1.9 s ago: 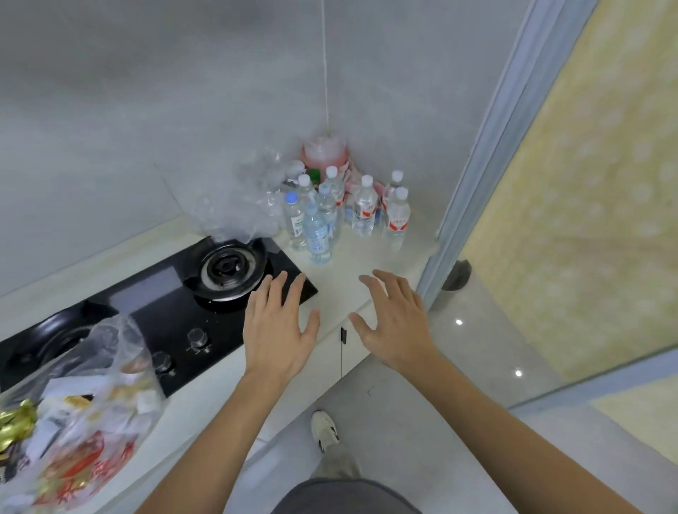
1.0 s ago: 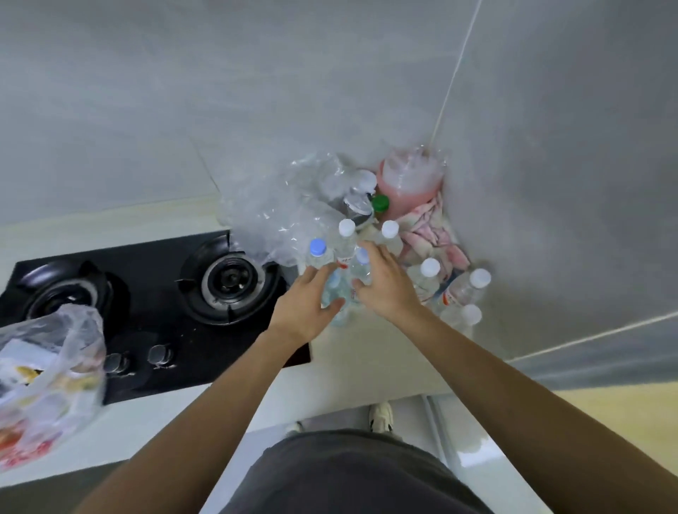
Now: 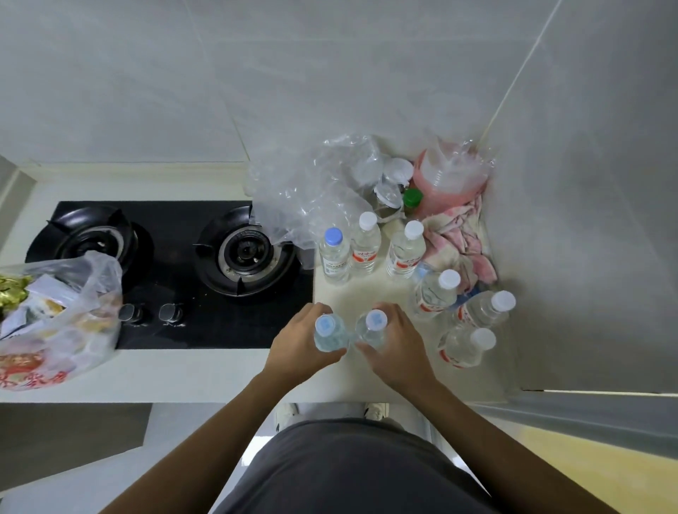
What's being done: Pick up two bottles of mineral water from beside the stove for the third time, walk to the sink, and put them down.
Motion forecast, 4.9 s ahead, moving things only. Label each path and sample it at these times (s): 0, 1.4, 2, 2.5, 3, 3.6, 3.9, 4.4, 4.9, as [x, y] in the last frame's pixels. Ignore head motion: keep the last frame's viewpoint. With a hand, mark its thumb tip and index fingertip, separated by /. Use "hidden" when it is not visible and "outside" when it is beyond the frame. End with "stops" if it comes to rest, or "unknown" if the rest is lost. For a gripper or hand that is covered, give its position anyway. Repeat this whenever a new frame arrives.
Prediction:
pale blue water bottle: [331, 334] [30, 460] outside hidden hidden hidden hidden hidden hidden
water bottle with blue mountain label: [371, 329] [102, 397] outside hidden hidden hidden hidden hidden hidden
left hand: [347, 351]/[333, 325] outside/[62, 442] unknown
right hand: [355, 342]/[369, 316] [74, 372]/[77, 417] outside unknown

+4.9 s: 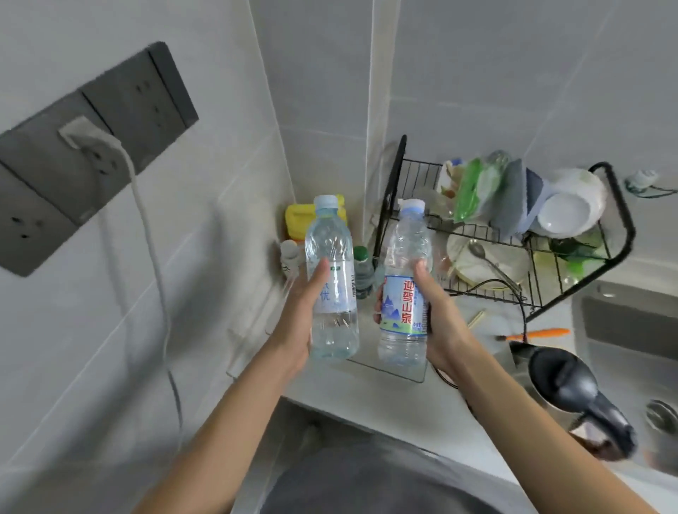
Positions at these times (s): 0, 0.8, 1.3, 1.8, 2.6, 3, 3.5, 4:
pale blue water bottle: [332, 281] [363, 309] [369, 318] [365, 325] [378, 309] stops
water bottle with blue mountain label: [406, 287] [408, 322] [399, 333] [404, 331] [407, 318] stops
left hand: [327, 263]/[339, 260] [383, 325]/[369, 300] [381, 340]/[376, 309] [381, 319]/[370, 303] [389, 304]/[384, 286] [390, 304]/[383, 286] [386, 289]/[379, 273] [644, 387]/[651, 335]
right hand: [409, 261]/[380, 284] [396, 331]/[412, 300] [389, 349]/[404, 322] [397, 309]/[415, 298] [406, 300]/[417, 286] [407, 302]/[418, 288] [414, 297]/[436, 280] outside

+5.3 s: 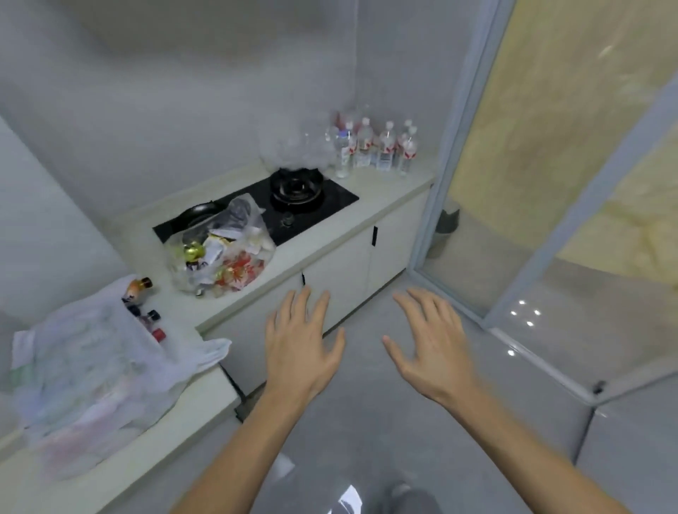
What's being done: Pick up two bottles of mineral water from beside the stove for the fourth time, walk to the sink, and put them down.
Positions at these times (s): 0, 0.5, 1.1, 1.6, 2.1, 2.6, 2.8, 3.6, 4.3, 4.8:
blue-capped water bottle with white and green label: [343, 155] [343, 155] [343, 155] [343, 155] [342, 153] [344, 155] [348, 159] [361, 180] [354, 178] [338, 147]
white-capped water bottle with red label: [350, 143] [350, 143] [350, 143] [350, 143] [347, 141] [351, 147] [356, 151] [376, 166] [370, 175] [353, 140]
left hand: [340, 329]/[324, 294] [384, 207]/[370, 190] [367, 160]/[355, 150] [354, 137]/[342, 125] [351, 149]/[341, 144] [352, 149]/[344, 146] [356, 153]/[349, 148] [371, 178]/[362, 169] [372, 177]/[363, 174] [357, 140]/[346, 141]
right hand: [386, 335]/[398, 298] [424, 203]/[429, 186] [390, 156]/[389, 141] [361, 136]/[355, 117] [351, 142]/[343, 124] [354, 146]/[349, 133] [360, 150]/[353, 135] [378, 164]/[371, 155] [378, 175]/[370, 169] [362, 139]/[352, 138]

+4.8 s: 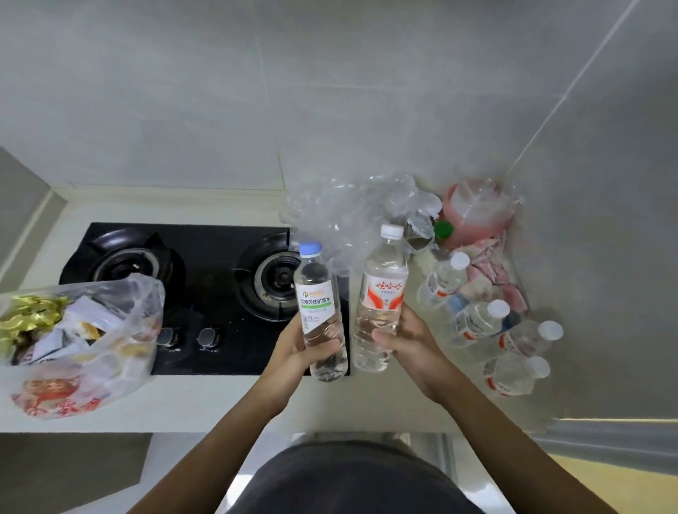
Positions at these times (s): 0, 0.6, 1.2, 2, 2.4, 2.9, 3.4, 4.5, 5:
blue-capped water bottle with white and green label: [320, 312] [179, 470] outside hidden hidden hidden hidden hidden hidden
white-capped water bottle with red label: [380, 299] [257, 391] outside hidden hidden hidden hidden hidden hidden
left hand: [337, 348]/[334, 317] [214, 511]/[203, 459] unknown
right hand: [370, 336]/[371, 304] [266, 444]/[246, 408] outside unknown

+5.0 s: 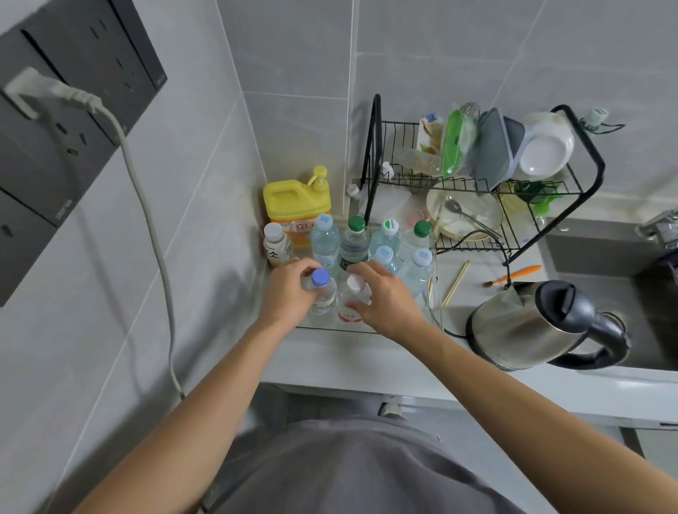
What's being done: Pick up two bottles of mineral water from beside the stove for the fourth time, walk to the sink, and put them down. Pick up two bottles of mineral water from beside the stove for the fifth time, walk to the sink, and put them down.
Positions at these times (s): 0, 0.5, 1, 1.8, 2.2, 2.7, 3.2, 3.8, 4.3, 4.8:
blue-capped water bottle with white and green label: [321, 294] [318, 289] [321, 268] stops
white-capped water bottle with red label: [353, 299] [351, 293] [351, 270] stops
left hand: [324, 295]/[322, 276] [320, 286]/[319, 276] [322, 261]/[326, 251] [321, 258]/[326, 248] [324, 245]/[319, 221] [499, 286]/[507, 239] outside unknown
right hand: [348, 305]/[351, 275] [348, 282]/[348, 264] [356, 255]/[353, 246] [349, 260]/[351, 243] [355, 253]/[363, 233] [548, 323]/[571, 296] outside unknown

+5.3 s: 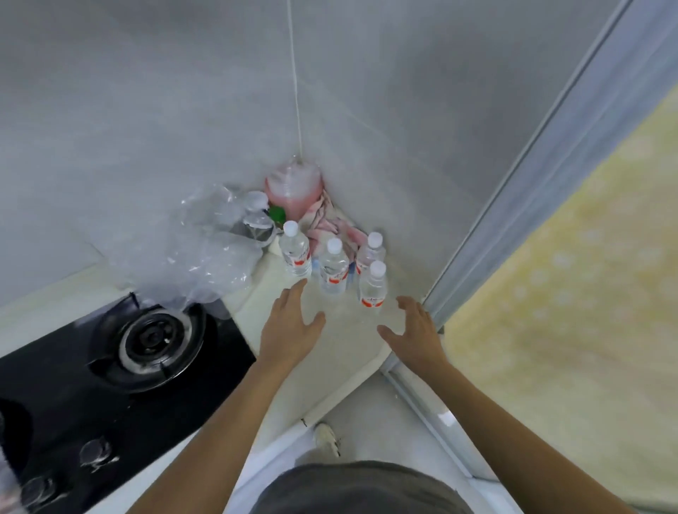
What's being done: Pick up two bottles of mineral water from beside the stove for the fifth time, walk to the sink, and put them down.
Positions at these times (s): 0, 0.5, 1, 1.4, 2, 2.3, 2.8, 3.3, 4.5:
white-capped water bottle with red label: [334, 266] [332, 266] [323, 280] [273, 351] outside hidden hidden hidden hidden
white-capped water bottle with red label: [372, 288] [371, 292] [380, 288] [339, 318] outside hidden hidden hidden hidden
left hand: [322, 312]/[303, 279] [345, 280]/[334, 261] [340, 298]/[326, 280] [299, 354]/[279, 347] outside unknown
right hand: [378, 327]/[397, 301] [346, 307]/[378, 287] [364, 311]/[378, 290] [331, 343]/[329, 323] outside unknown

